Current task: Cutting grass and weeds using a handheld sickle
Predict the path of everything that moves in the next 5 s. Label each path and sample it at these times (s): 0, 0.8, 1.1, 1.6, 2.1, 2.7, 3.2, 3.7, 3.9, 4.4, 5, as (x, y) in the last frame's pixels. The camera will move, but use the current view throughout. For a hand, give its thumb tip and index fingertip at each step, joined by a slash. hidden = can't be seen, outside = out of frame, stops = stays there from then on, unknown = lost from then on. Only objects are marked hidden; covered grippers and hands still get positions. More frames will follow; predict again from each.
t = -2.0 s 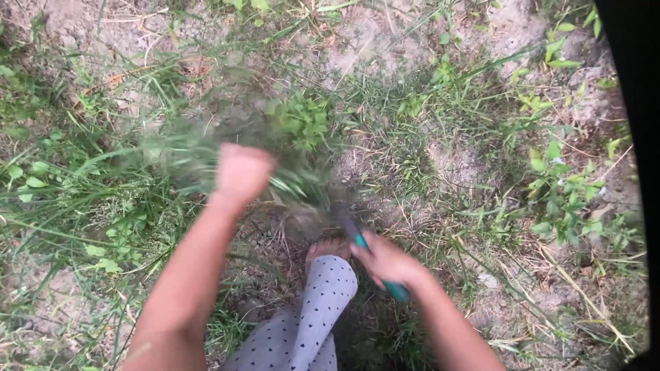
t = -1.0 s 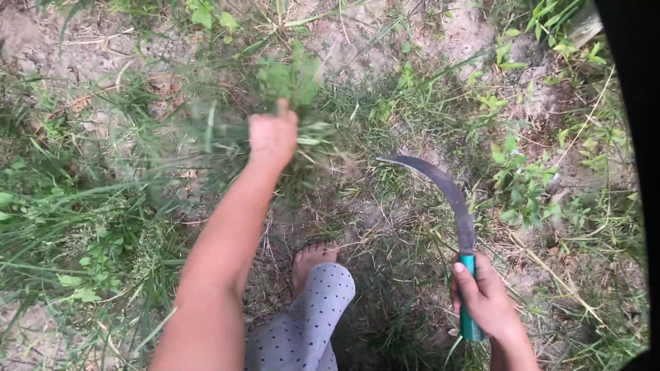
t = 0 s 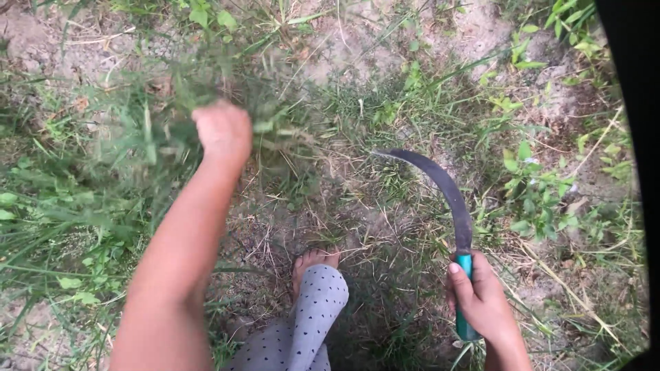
sickle with teal handle: (460, 212) (403, 208) (657, 291) (616, 352) (547, 323) (492, 290) (492, 310) (585, 309) (560, 299) (467, 260) (653, 333)
bunch of grass and leafy weeds: (211, 126) (161, 130) (255, 98) (407, 213) (380, 188) (402, 185) (415, 147) (400, 188) (398, 170) (389, 167) (427, 174)
left hand: (236, 123)/(235, 116) (180, 135)/(178, 137) (263, 132)/(269, 122) (426, 261)/(434, 262) (411, 220)/(409, 218) (421, 227)/(417, 224) (427, 164)/(426, 168) (419, 230)/(418, 231) (419, 207)/(419, 204) (414, 207)/(411, 206) (449, 223)/(446, 223)
right hand: (451, 266)/(449, 262) (411, 239)/(415, 233) (620, 337)/(606, 350) outside (537, 360)/(538, 367) (483, 311)/(482, 314) (497, 339)/(494, 339) (573, 343)/(574, 353) (549, 333)/(552, 343) (463, 285)/(465, 294) (630, 367)/outside

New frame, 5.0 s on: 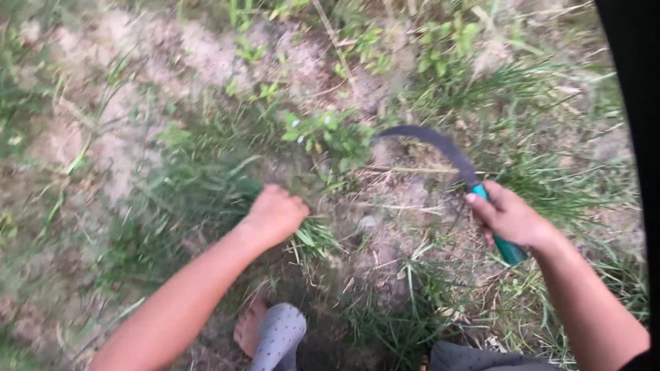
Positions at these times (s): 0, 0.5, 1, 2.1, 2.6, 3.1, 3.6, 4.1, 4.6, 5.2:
sickle with teal handle: (461, 165) (433, 183) (391, 201) (474, 171) (411, 165) (432, 162) (406, 183) (454, 156) (413, 158) (409, 158)
bunch of grass and leafy weeds: (242, 196) (259, 158) (273, 168) (301, 137) (305, 142) (295, 150) (284, 146) (143, 97) (108, 203) (220, 134)
left hand: (292, 212)/(294, 213) (298, 171)/(302, 167) (305, 188)/(307, 188) (342, 145)/(343, 141) (344, 151)/(340, 154) (331, 168)/(333, 166) (323, 159)/(328, 157) (169, 124)/(158, 88) (133, 221)/(126, 199) (257, 139)/(260, 137)
right hand: (468, 200)/(473, 207) (443, 213)/(450, 218) (397, 224)/(405, 230) (473, 200)/(480, 209) (414, 189)/(421, 197) (434, 189)/(439, 196) (408, 206)/(413, 211) (458, 190)/(460, 196) (425, 193)/(436, 190) (418, 193)/(433, 191)

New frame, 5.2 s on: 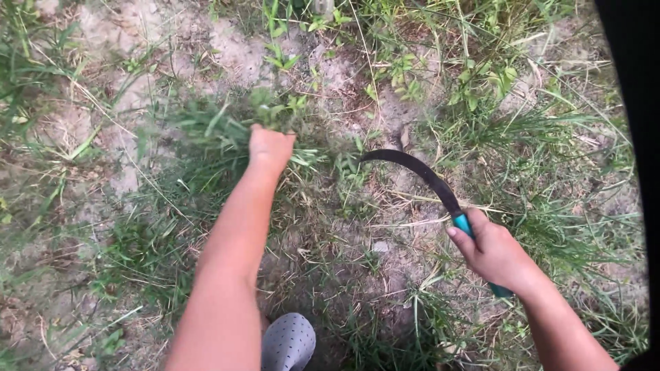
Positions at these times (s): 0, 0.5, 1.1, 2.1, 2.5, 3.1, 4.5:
sickle with teal handle: (442, 191) (339, 180) (379, 166) (657, 196) outside outside outside
bunch of grass and leafy weeds: (242, 136) (238, 157) (211, 166) (56, 252) (407, 179) (614, 234) hidden
left hand: (280, 147)/(282, 144) (280, 164)/(279, 164) (249, 174)/(253, 172) (97, 259)/(91, 241) (422, 204)/(434, 195) (611, 255)/(611, 248) (515, 313)/(535, 324)
right hand: (449, 229)/(463, 227) (344, 201)/(352, 206) (387, 201)/(395, 214) (623, 276)/(613, 268) outside outside outside

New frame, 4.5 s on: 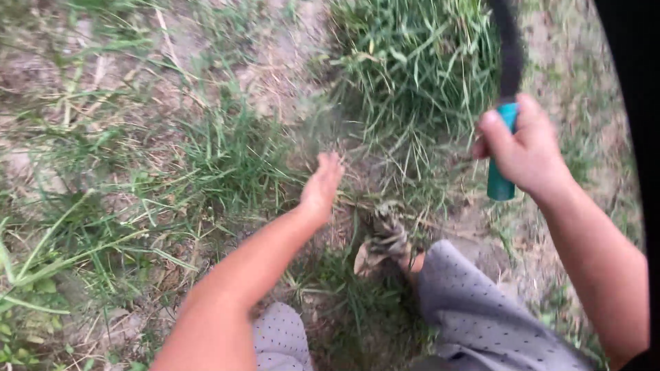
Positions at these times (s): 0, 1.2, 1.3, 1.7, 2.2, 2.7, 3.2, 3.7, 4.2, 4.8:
sickle with teal handle: (510, 67) (382, 183) (369, 189) (414, 213) (429, 153) (377, 234) (348, 266) (454, 109) (392, 137) (339, 159)
small bunch of grass: (304, 173) (275, 194) (273, 189) (237, 183) (268, 226) (246, 255) (253, 257) (260, 249) (216, 179) (192, 183)
left hand: (328, 188)/(341, 165) (299, 208)/(297, 206) (301, 206)/(299, 205) (280, 191)/(279, 193) (310, 248)/(308, 246) (278, 273)/(277, 270) (275, 277)/(274, 275) (303, 266)/(303, 263) (253, 181)/(257, 163) (224, 193)/(222, 190)
right hand: (489, 116)/(495, 119) (393, 201)/(398, 204) (382, 206)/(389, 206) (423, 225)/(430, 230) (443, 180)/(441, 188) (391, 246)/(400, 248) (360, 272)/(370, 274) (460, 136)/(455, 147) (408, 169)/(412, 175) (351, 181)/(361, 175)

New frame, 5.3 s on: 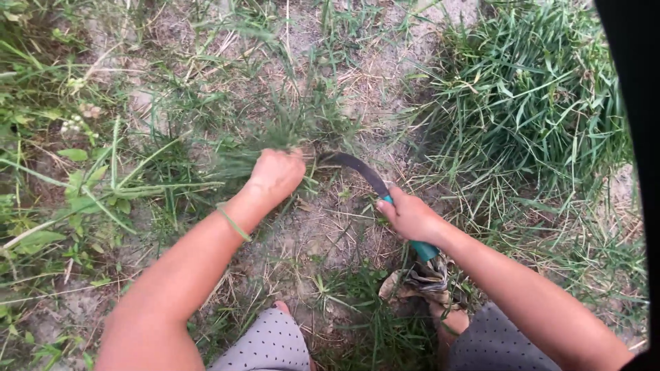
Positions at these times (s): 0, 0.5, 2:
sickle with teal handle: (375, 182) (430, 216) (341, 192)
small bunch of grass: (263, 155) (238, 166) (247, 153)
left hand: (292, 168)/(296, 160) (264, 176)/(264, 175) (280, 166)/(277, 167)
right hand: (376, 203)/(387, 203) (436, 232)/(445, 232) (337, 206)/(347, 206)

